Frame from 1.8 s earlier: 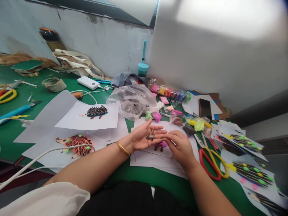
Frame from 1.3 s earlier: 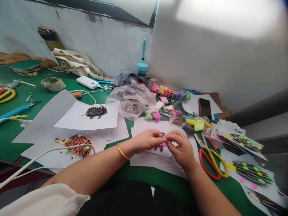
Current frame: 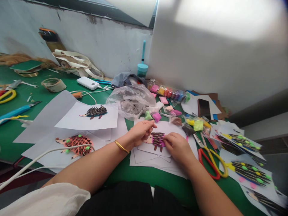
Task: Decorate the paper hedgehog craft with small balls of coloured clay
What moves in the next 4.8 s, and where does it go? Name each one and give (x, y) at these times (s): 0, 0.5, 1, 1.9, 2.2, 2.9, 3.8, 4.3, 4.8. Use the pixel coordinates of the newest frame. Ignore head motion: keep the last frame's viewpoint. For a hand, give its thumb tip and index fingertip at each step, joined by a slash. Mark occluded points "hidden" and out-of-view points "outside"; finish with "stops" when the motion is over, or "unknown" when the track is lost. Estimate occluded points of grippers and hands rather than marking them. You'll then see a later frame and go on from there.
handful of sunflower seeds: hidden (148, 131) (152, 136) (147, 129) (146, 129) (147, 131) stops
left hand: (156, 120)/(156, 127) (147, 118)/(154, 124) (151, 119)/(163, 128) (146, 118)/(153, 121) (146, 118)/(153, 121) (147, 117)/(155, 122) (145, 115)/(156, 119) stops
right hand: (165, 140)/(162, 140) (167, 138)/(164, 139) (159, 141)/(156, 136) (168, 142)/(165, 142) (166, 143)/(163, 142) (167, 140)/(164, 140) (171, 138)/(169, 139) (167, 144)/(164, 146) (165, 144)/(163, 146)

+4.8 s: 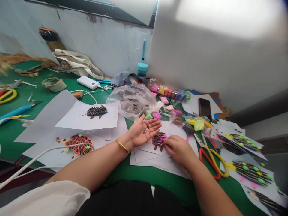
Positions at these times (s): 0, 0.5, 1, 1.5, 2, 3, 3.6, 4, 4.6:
handful of sunflower seeds: (145, 131) (150, 138) (152, 142) (143, 129) (144, 129) hidden hidden hidden hidden
left hand: (145, 115)/(156, 119) (151, 119)/(165, 126) (154, 122)/(172, 131) (142, 113)/(153, 117) (142, 114)/(153, 118) (151, 118)/(165, 125) (139, 113)/(151, 115) stops
right hand: (166, 144)/(163, 145) (162, 138)/(158, 133) (159, 140)/(155, 138) (173, 134)/(170, 132) (168, 135)/(164, 135) (157, 144)/(149, 141) (173, 133)/(172, 134) (171, 135)/(171, 137) (168, 136)/(167, 138)

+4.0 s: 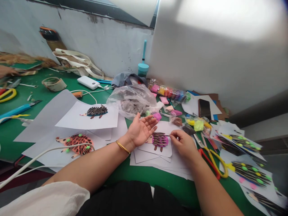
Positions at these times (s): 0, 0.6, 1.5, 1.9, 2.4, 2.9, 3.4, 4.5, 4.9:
left hand: (140, 113)/(151, 116) (140, 114)/(150, 117) (155, 118)/(158, 122) (139, 105)/(136, 105) (139, 102)/(138, 100) unknown
right hand: (171, 136)/(171, 138) (168, 136)/(167, 138) (169, 136)/(167, 136) (172, 133)/(168, 133) (171, 133)/(167, 133) (171, 133)/(167, 133) (171, 133)/(167, 132) (172, 135)/(172, 137) (170, 138)/(169, 140)

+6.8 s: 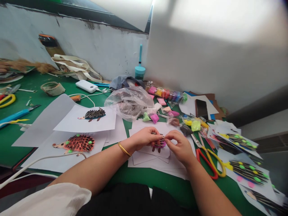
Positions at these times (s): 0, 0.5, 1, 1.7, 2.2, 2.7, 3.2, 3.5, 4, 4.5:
left hand: (165, 136)/(159, 138) (158, 125)/(155, 128) (156, 126)/(156, 128) (160, 133)/(163, 132) (164, 137)/(164, 142) (161, 134)/(160, 136) (158, 130)/(159, 133) (159, 130)/(160, 132) (157, 134)/(161, 132) (167, 136)/(160, 139)
right hand: (166, 138)/(166, 140) (169, 141)/(169, 144) (167, 142)/(167, 145) (169, 138)/(167, 138) (166, 140)/(165, 142) (169, 140)/(171, 143) (168, 144)/(168, 146) (166, 143)/(166, 145) (169, 141)/(169, 142) (165, 140)/(163, 139)

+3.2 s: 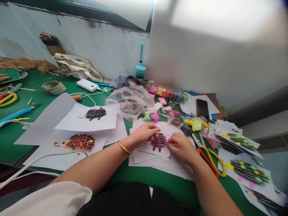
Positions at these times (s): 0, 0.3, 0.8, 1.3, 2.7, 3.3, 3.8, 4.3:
left hand: (159, 130)/(160, 132) (160, 129)/(160, 132) (157, 133)/(162, 131) (168, 135)/(161, 138) (161, 124)/(156, 129) (160, 124)/(156, 129) (155, 128)/(158, 126) (167, 132)/(162, 137)
right hand: (168, 143)/(168, 146) (167, 143)/(167, 145) (169, 140)/(170, 142) (165, 140)/(164, 138) (164, 138)/(163, 139) (163, 138)/(163, 141) (169, 137)/(166, 136) (163, 139)/(162, 136)

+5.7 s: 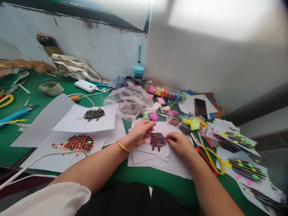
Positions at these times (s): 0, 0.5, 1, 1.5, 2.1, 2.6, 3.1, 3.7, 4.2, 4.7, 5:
left hand: (156, 123)/(155, 125) (156, 122)/(155, 125) (153, 123)/(155, 125) (152, 123)/(155, 125) (156, 120)/(167, 130) (144, 115)/(150, 120) (142, 115)/(148, 119) (142, 115)/(148, 119) (143, 115)/(148, 120) (152, 129)/(154, 128) (151, 130)/(153, 130)
right hand: (168, 139)/(165, 139) (167, 138)/(164, 139) (170, 139)/(168, 139) (170, 139)/(164, 137) (162, 138)/(159, 136) (168, 143)/(165, 143) (168, 147)/(167, 149) (164, 145)/(164, 148) (163, 145)/(164, 148) (165, 146)/(164, 146) (172, 138)/(165, 133)

